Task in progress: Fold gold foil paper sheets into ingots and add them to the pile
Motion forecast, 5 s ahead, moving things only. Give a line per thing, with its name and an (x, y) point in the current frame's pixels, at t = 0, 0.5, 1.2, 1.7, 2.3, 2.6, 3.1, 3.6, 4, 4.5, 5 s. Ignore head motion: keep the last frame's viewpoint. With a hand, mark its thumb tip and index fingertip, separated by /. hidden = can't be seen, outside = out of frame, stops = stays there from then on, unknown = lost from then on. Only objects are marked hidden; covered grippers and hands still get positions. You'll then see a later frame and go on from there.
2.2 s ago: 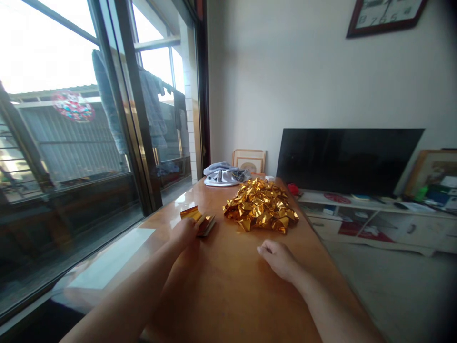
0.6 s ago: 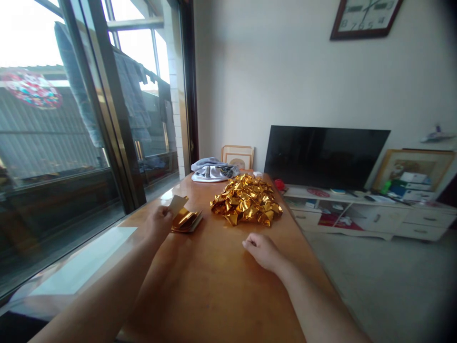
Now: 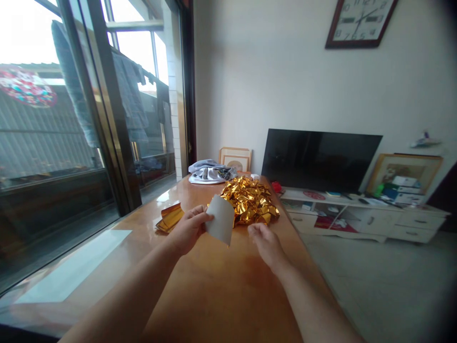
gold foil paper sheet with white back: (220, 219) (233, 249) (240, 257) (239, 250) (242, 250) (240, 249) stops
left hand: (213, 216)/(210, 217) (223, 232)/(222, 232) (235, 257)/(234, 252) (234, 276)/(234, 265) (230, 269)/(231, 269) (232, 269)/(232, 271) (232, 261)/(229, 268) (230, 259)/(225, 264) (231, 260)/(225, 264) (235, 263)/(247, 269) (233, 264)/(247, 269)
right hand: (251, 228)/(250, 233) (245, 241)/(243, 228) (250, 256)/(249, 256) (252, 253)/(249, 251) (253, 252)/(253, 256) (254, 263)/(252, 264) (254, 265)/(256, 271) (253, 264)/(258, 267) (253, 265)/(258, 266) (254, 265)/(264, 264) (249, 250)/(249, 253)

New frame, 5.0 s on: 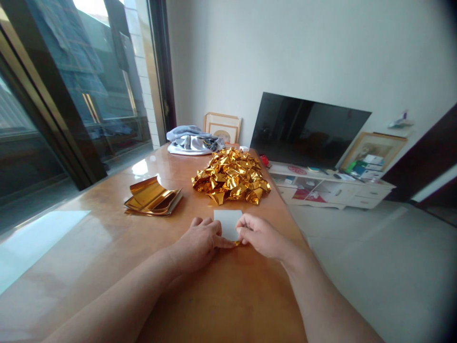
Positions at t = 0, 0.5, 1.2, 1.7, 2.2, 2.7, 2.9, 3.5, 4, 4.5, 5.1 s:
gold foil paper sheet with white back: (228, 226) (230, 227) (228, 228) (228, 228) (230, 228) (228, 227) (231, 220) (223, 216) (227, 217) (227, 222) (227, 222)
left hand: (222, 245)/(238, 249) (223, 246)/(236, 250) (213, 245)/(222, 247) (214, 243)/(221, 246) (211, 245)/(220, 246) (211, 236)/(219, 236) (209, 208)/(206, 216) (221, 223)/(219, 223) (221, 232)/(225, 232) (216, 237)/(221, 240) (215, 230)/(215, 231)
right hand: (241, 230)/(240, 233) (245, 239)/(244, 239) (239, 245)/(241, 241) (227, 245)/(239, 240) (250, 233)/(254, 236) (243, 245)/(247, 245) (242, 236)/(247, 237) (229, 235)/(233, 238) (231, 232)/(231, 223) (238, 235)/(238, 242) (239, 233)/(241, 236)

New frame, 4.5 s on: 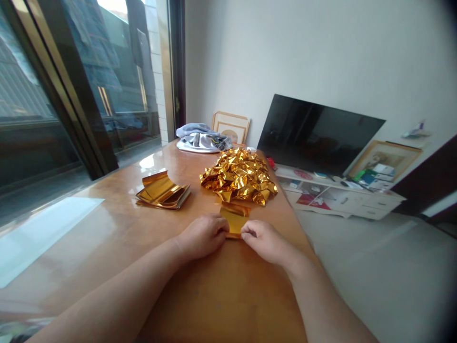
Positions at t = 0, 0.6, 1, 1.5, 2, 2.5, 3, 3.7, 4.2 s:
left hand: (223, 234)/(227, 237) (222, 227)/(222, 228) (222, 227)/(221, 227) (221, 228)/(221, 226) (217, 225)/(220, 224) (218, 226)/(227, 223) (225, 238)/(229, 240) (227, 241)/(235, 238) (224, 241)/(233, 239)
right hand: (245, 234)/(244, 240) (245, 232)/(247, 235) (245, 232)/(246, 235) (245, 232)/(246, 234) (247, 232)/(247, 235) (247, 233)/(247, 235) (250, 234)/(250, 236) (239, 248)/(232, 232) (237, 261)/(243, 237)

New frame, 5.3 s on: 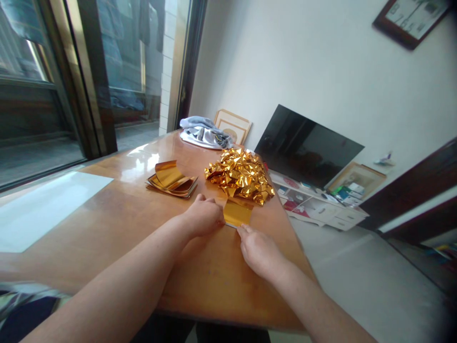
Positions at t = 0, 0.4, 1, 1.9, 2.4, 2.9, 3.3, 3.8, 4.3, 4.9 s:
gold foil paper sheet with white back: (238, 212) (238, 214) (238, 215) (237, 215) (237, 215) (236, 211) (237, 209) (243, 206) (243, 209) (240, 222)
left hand: (221, 222)/(221, 228) (221, 220)/(220, 225) (232, 224)/(223, 219) (222, 219)/(221, 220) (219, 218)/(221, 221) (224, 211)/(224, 211) (243, 210)/(231, 214) (240, 217)/(241, 213) (230, 214)/(233, 213) (229, 225)/(231, 226)
right hand: (245, 239)/(237, 229) (242, 240)/(235, 233) (241, 241)/(232, 227) (243, 239)/(241, 231) (254, 227)/(253, 229) (249, 225)/(247, 227) (249, 220)/(246, 221) (239, 222)/(235, 219) (261, 205)/(247, 210) (257, 210)/(254, 212)

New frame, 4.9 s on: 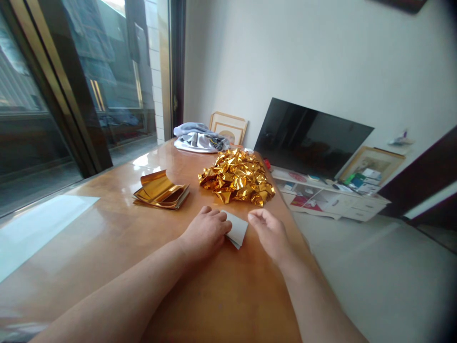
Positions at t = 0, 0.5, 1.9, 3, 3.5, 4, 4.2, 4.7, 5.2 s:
left hand: (223, 234)/(225, 235) (225, 238)/(227, 241) (217, 227)/(220, 226) (218, 224)/(220, 224) (220, 229)/(218, 231) (219, 230)/(218, 230) (219, 230)/(218, 230) (220, 230)/(220, 227) (226, 237)/(228, 242)
right hand: (251, 215)/(249, 216) (242, 243)/(243, 246) (243, 233)/(244, 237) (243, 228)/(245, 232) (243, 231)/(245, 235) (243, 234)/(243, 238) stops

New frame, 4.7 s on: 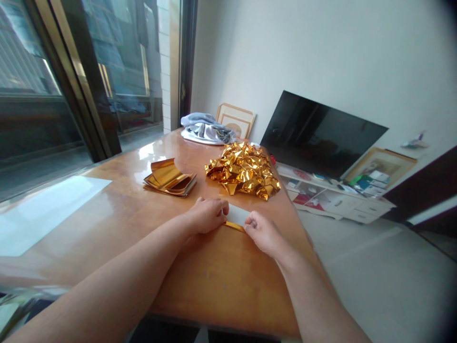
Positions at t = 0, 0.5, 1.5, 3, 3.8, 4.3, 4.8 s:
left hand: (225, 219)/(225, 216) (231, 225)/(233, 230) (229, 227)/(237, 234) (227, 226)/(235, 233) (209, 218)/(217, 225) unknown
right hand: (246, 227)/(247, 228) (245, 227)/(247, 228) (251, 221)/(251, 222) (247, 239)/(237, 239) (243, 240)/(238, 243) (241, 238)/(239, 243) unknown

